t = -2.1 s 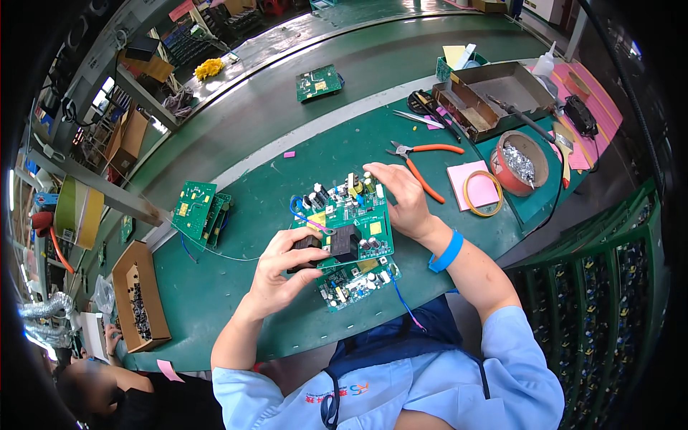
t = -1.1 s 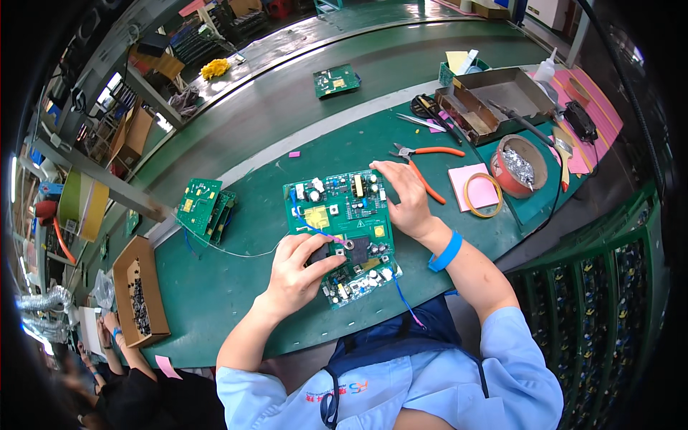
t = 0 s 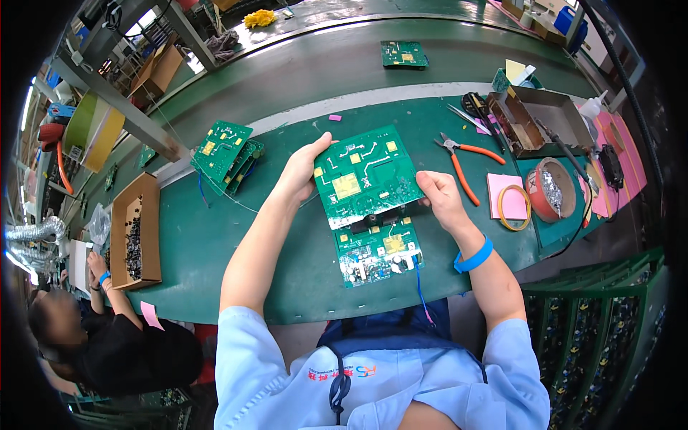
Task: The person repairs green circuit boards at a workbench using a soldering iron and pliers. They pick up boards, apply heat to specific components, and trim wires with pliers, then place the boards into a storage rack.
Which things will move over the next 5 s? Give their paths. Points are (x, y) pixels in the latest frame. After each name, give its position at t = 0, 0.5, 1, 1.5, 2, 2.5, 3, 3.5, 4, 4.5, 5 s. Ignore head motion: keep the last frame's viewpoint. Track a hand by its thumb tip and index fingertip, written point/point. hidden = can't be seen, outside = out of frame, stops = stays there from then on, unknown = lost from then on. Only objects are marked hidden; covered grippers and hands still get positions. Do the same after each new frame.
green circuit board with blue wire: (368, 177) (364, 178) (358, 178) (375, 231) (379, 242) stops
green circuit board with blue wire: (404, 54) (404, 54) (404, 54) (404, 54) (404, 54) (404, 54) (478, 50) (428, 51) (395, 131) (390, 142) (403, 131)
left hand: (327, 133)/(342, 143) (315, 135)/(338, 141) (310, 138)/(335, 142) (354, 280)/(367, 252) (347, 270)/(351, 254) (408, 63)/(407, 67) (409, 57)/(405, 54) (337, 47)/(348, 47) (320, 114)/(338, 113) (340, 139)/(345, 130) (356, 144)/(369, 142)
right hand: (420, 172)/(414, 195) (415, 175)/(412, 197) (410, 176)/(407, 197) (406, 185)/(403, 190) (399, 196)/(399, 198) (398, 188)/(398, 191) (394, 196)/(396, 195) (405, 177)/(402, 182) (430, 138)/(409, 139) (433, 150)/(412, 151) (449, 141)/(426, 142)

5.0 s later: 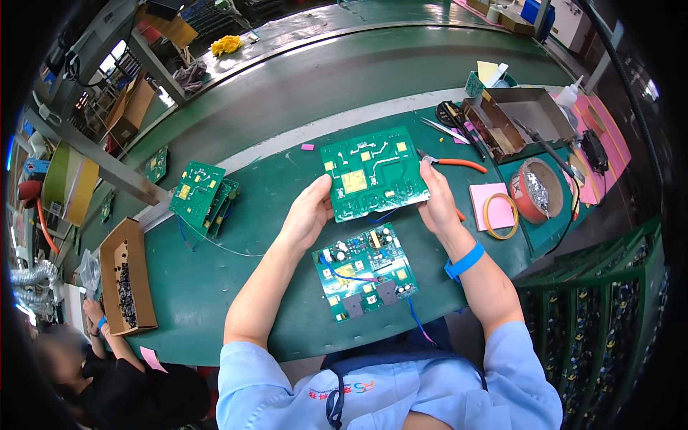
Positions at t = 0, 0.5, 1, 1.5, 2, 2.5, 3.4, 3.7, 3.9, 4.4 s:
green circuit board with blue wire: (374, 174) (377, 173) (355, 164) (327, 156) (317, 159) (316, 159) (324, 155) (345, 158) (356, 168) (358, 170)
orange-handled cutting pliers: (446, 169) (446, 169) (444, 174) (458, 148) (383, 191) (382, 190) (430, 161) (435, 168) stops
left hand: (330, 177)/(344, 171) (353, 198)/(354, 178) (333, 183)/(345, 174) (318, 172)/(327, 159) (321, 177)/(329, 166) (320, 178)/(329, 168) (317, 177)/(324, 164) (325, 180)/(335, 167) (332, 187)/(344, 176) (334, 186)/(344, 178)
right hand: (427, 160)/(403, 164) (428, 161)/(403, 163) (436, 186)/(455, 150) (449, 158)/(458, 146) (397, 206)/(399, 175) (395, 204)/(398, 174) (427, 183)/(444, 153) (413, 182)/(413, 161) (427, 169)/(403, 165) (418, 178)/(400, 170)

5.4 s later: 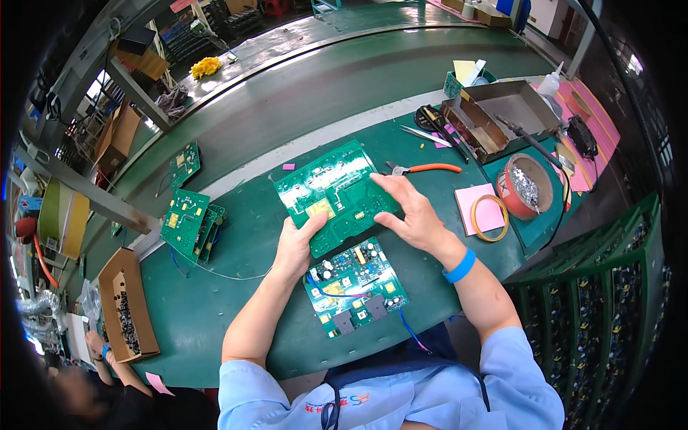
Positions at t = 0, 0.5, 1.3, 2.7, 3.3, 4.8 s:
green circuit board with blue wire: (335, 198) (340, 201) (341, 204) (313, 178) (313, 180) (325, 190)
left hand: (325, 214)/(330, 202) (329, 218)/(334, 208) (333, 221)/(338, 212) (313, 186)/(320, 180) (278, 184)/(307, 182) (270, 196)/(307, 183)
right hand: (378, 215)/(378, 174) (370, 222)/(377, 170) (371, 229)/(374, 184) (424, 164)/(418, 164) (407, 181)/(408, 180) (384, 204)/(375, 202)

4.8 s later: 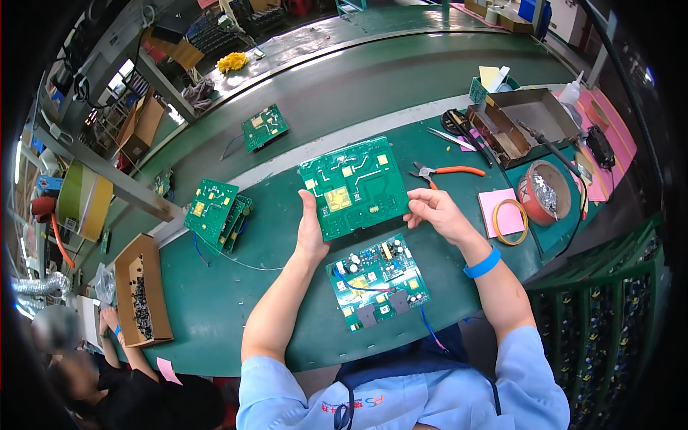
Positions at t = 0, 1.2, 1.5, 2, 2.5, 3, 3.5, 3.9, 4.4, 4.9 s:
green circuit board with blue wire: (355, 187) (389, 238) (378, 233) (372, 234) (370, 235) (373, 240) (379, 278) stops
green circuit board with blue wire: (264, 127) (264, 127) (264, 127) (264, 127) (264, 127) (264, 127) (264, 127) (264, 127) (264, 127) (346, 105)
left hand: (301, 190)/(336, 180) (350, 245)/(369, 233) (314, 230)/(312, 203) (332, 238)/(336, 220) (327, 240)/(337, 229) (324, 247)/(331, 234) (333, 290)/(330, 277) (301, 247)/(302, 245) (309, 118)/(307, 124) (303, 116)/(305, 116)
right hand: (411, 203)/(402, 201) (415, 191)/(400, 184) (413, 198)/(396, 186) (408, 201)/(397, 185) (409, 202)/(399, 180) (402, 204)/(391, 182) (410, 247)/(391, 224) (416, 219)/(403, 202) (412, 215)/(409, 197) (410, 217)/(408, 200)

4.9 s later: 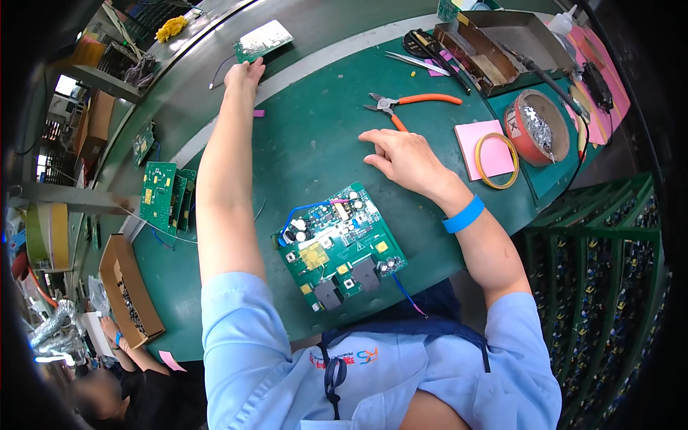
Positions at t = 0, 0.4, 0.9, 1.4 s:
green circuit board with blue wire: (262, 42) (79, 261) (261, 145) (259, 124)
left hand: (245, 63)/(248, 62) (223, 94)/(234, 89) (243, 117)/(259, 105) (272, 134)/(250, 98)
right hand: (372, 160)/(369, 139) (395, 108)/(382, 105) (388, 88)/(355, 93) (382, 101)/(351, 95)

